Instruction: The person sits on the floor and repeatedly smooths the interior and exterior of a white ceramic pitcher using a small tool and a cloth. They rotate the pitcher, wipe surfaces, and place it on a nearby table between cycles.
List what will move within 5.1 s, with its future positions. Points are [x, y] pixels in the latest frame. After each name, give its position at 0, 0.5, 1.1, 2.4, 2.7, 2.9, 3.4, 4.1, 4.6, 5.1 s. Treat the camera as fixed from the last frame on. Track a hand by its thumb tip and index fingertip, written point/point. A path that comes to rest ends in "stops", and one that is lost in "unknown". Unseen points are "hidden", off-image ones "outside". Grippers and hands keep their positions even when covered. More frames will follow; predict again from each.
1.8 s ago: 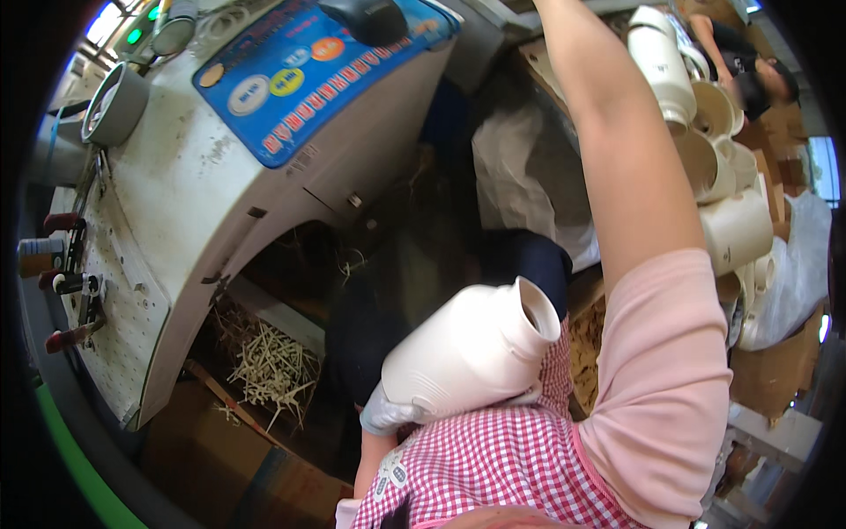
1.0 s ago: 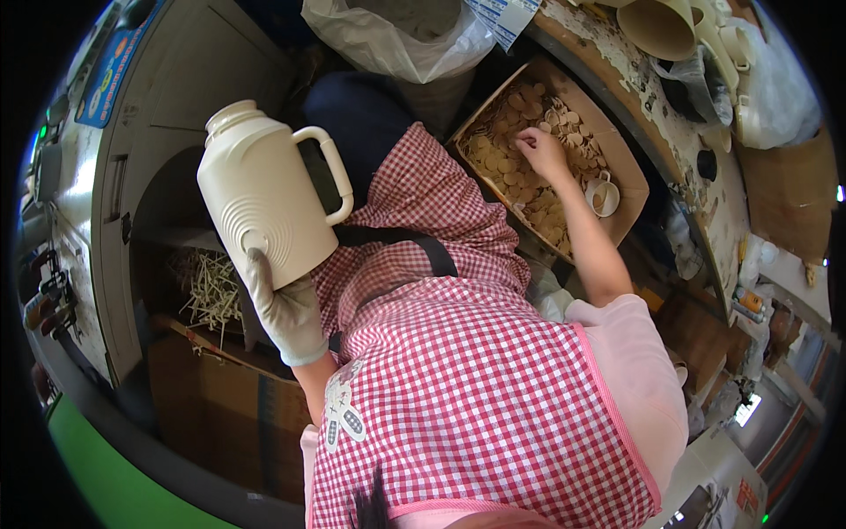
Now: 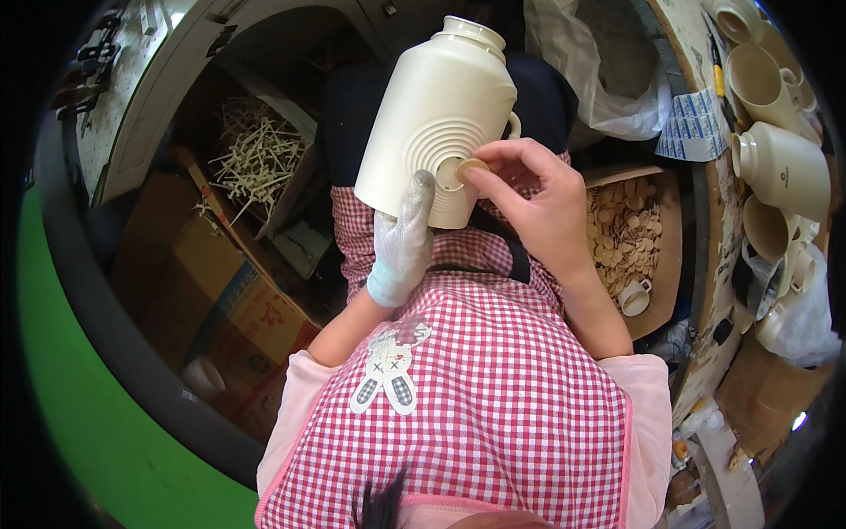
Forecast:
cream plastic pitcher shell: [434, 127] [434, 128] [435, 130] [418, 124] [424, 122] [433, 112] [452, 118] [445, 127] [448, 129] [439, 132]
round tan disc badge: [471, 171] [460, 178] [452, 178] [408, 163] [384, 156] [388, 134] [426, 143] [424, 148] [392, 167] [437, 137]
yellow and black trimming knife: [716, 69] [716, 69] [716, 69] [716, 69] [716, 69] [712, 41] [522, 206] [476, 186] [593, 140] [511, 146]
left hand: [426, 183]/[427, 148] [424, 180]/[423, 152] [435, 182]/[427, 155] [418, 173]/[397, 137] [384, 160]/[385, 126] [371, 139]/[382, 120] [417, 151]/[422, 127] [430, 169]/[427, 136] [403, 169]/[384, 135] [413, 154]/[422, 128]
right hand: [472, 173]/[477, 155] [468, 176]/[470, 163] [459, 176]/[466, 183] [426, 177]/[474, 153] [668, 42]/[667, 36] [703, 36]/[711, 50] [513, 192]/[487, 145] [470, 189]/[453, 136] [572, 115]/[573, 49] [518, 154]/[490, 132]

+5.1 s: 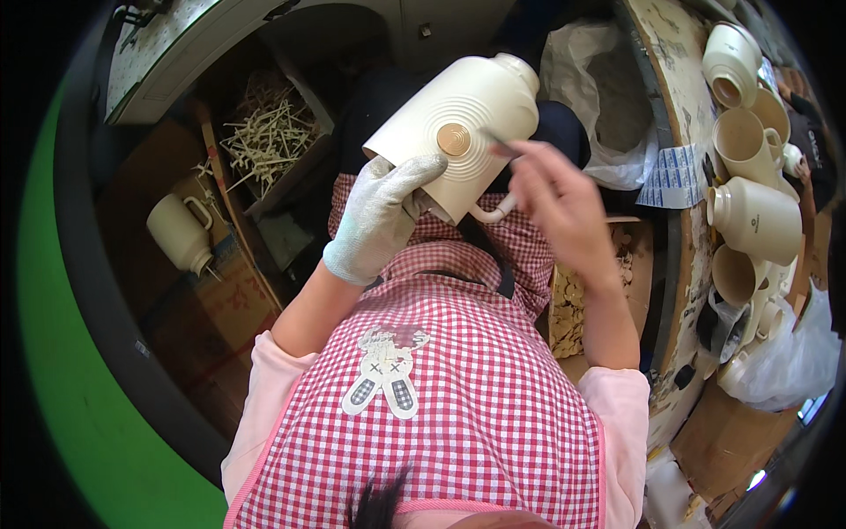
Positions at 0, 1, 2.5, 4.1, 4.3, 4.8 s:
cream plastic pitcher shell: [456, 135] [434, 130] hidden hidden hidden hidden
cream plastic pitcher shell: [180, 234] [180, 234] [180, 234] [184, 205] [187, 203] [200, 203]
yellow and black trimming knife: [516, 156] [565, 255] [690, 92] hidden hidden [700, 105]
cream plastic sprue stick: [213, 274] [213, 274] [213, 274] [211, 245] [212, 245] [228, 240]
left hand: [433, 145]/[440, 132] [467, 153]/[462, 138] unknown
right hand: [520, 166]/[498, 145] [498, 192]/[469, 139] [687, 94]/[695, 87] [540, 148]/[531, 134] [509, 152]/[501, 138] [473, 177]/[465, 164]

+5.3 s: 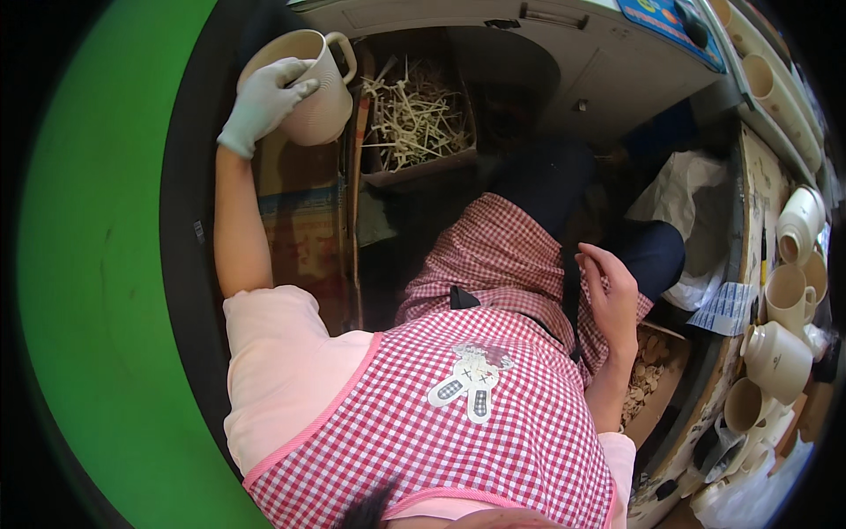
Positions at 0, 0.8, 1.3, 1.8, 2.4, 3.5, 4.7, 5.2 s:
cream plastic pitcher shell: [304, 90] [515, 267] [456, 184] [474, 230] [443, 222] [386, 71] [423, 198] [431, 189]
yellow and black trimming knife: [763, 257] [763, 257] [773, 232] [569, 244] [557, 317] [761, 222] [759, 251] [759, 251]
cream plastic sprue stick: [358, 198] [493, 169] [357, 220] [453, 253] [447, 285] [349, 80] hidden hidden
left hand: [318, 79]/[319, 63] [581, 239]/[585, 175] [581, 272]/[558, 194] [523, 274]/[532, 242] [515, 289]/[510, 265] [412, 63]/[342, 14] [442, 180]/[431, 128] [507, 138]/[465, 77]
right hand: [593, 262]/[589, 247] [601, 258]/[609, 203] [766, 229]/[763, 226] [568, 253]/[585, 250] [537, 281]/[541, 325] [755, 231]/[756, 231] [693, 258]/[683, 259] [680, 252]/[698, 253]

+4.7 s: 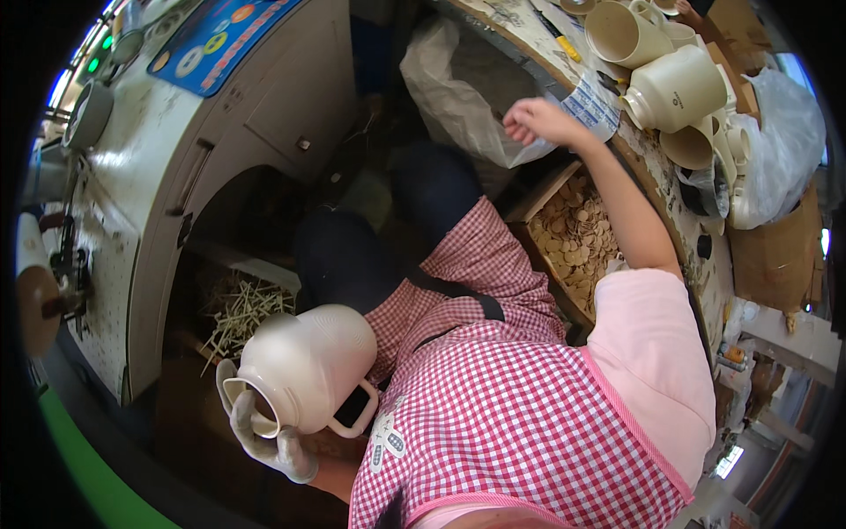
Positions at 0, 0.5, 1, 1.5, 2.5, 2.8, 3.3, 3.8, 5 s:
cream plastic pitcher shell: [304, 368] [296, 336] [293, 297] [288, 289] [315, 365] [355, 367] [390, 352] [388, 354] [369, 277]
small translucent plastic piece: hidden hidden hidden hidden [507, 92] [476, 159] hidden hidden hidden
left hand: [286, 426]/[246, 388] [267, 381]/[212, 341] [239, 321]/[204, 286] [233, 313]/[202, 276] [310, 394]/[239, 361] [390, 373]/[287, 349] [442, 361]/[380, 339] [448, 365]/[385, 340] [345, 304]/[346, 250]
right hand: [508, 113]/[503, 122] [501, 100]/[515, 82] [465, 86]/[472, 71] [469, 107]/[475, 92] [505, 104]/[504, 95] [474, 170]/[471, 162] [437, 368]/[412, 366] [439, 354]/[421, 357] unknown

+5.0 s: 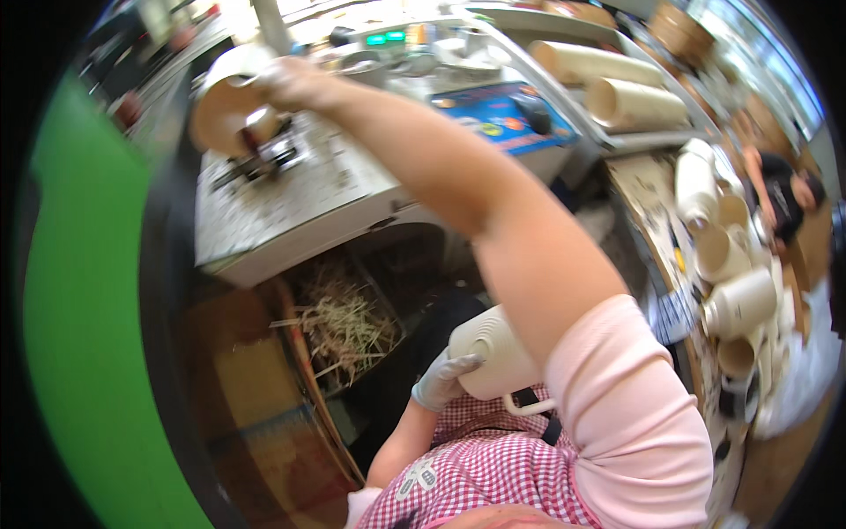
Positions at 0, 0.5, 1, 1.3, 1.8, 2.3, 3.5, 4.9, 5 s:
cream plastic pitcher shell: [238, 99] [599, 66] [637, 103] [608, 119] hidden hidden hidden hidden hidden
cream plastic pitcher shell: [500, 352] [525, 355] [531, 357] [533, 355] [518, 346] [530, 348] [525, 343] [515, 343] [517, 343]
round tan disc badge: hidden hidden hidden hidden hidden [634, 395] [538, 375] [509, 369] [510, 371]
left hand: [476, 358]/[490, 326] [473, 366]/[491, 341] [482, 369]/[492, 352] [489, 369]/[495, 355] [468, 364]/[466, 349] [504, 366]/[506, 353] [516, 381]/[516, 365] [514, 377]/[503, 353] [514, 377]/[504, 353]
right hand: [257, 90]/[270, 83] [624, 71]/[616, 79] [646, 106]/[644, 116] [627, 101]/[635, 109] [650, 317]/[645, 329] [621, 398]/[628, 398] [545, 374]/[544, 373] [518, 367]/[543, 353] [521, 367]/[543, 354]

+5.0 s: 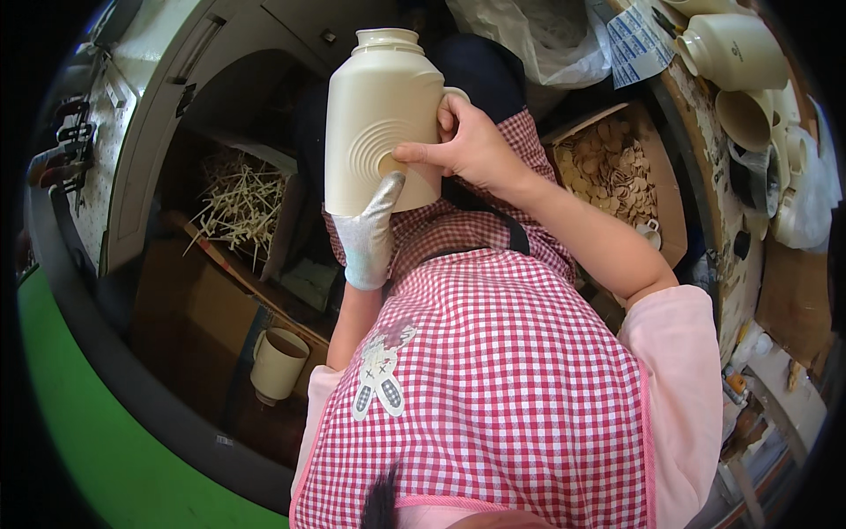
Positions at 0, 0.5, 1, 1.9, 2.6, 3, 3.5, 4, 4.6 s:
cream plastic pitcher shell: [383, 126] [383, 117] [397, 96] [382, 106] [376, 100] [374, 88] [175, 181] [43, 194] [63, 175]
round tan disc badge: [391, 165] [366, 154] [375, 119] [389, 100] [383, 119] [350, 146] [240, 209] hidden hidden
yellow and black trimming knife: outside outside outside hidden [540, 62] [507, 33] [266, 27] [421, 62] [425, 73]
left hand: [396, 172]/[375, 145] [377, 157]/[358, 132] [379, 132]/[380, 110] [373, 127]/[385, 115] [372, 139]/[378, 125] [345, 143]/[340, 123] [179, 235]/[133, 235] unknown
right hand: [398, 155]/[439, 125] [408, 124]/[437, 110] outside [455, 127]/[398, 95] [488, 33]/[479, 17] [441, 40]/outside outside/[244, 5] [411, 17]/[388, 54] [417, 28]/[390, 60]

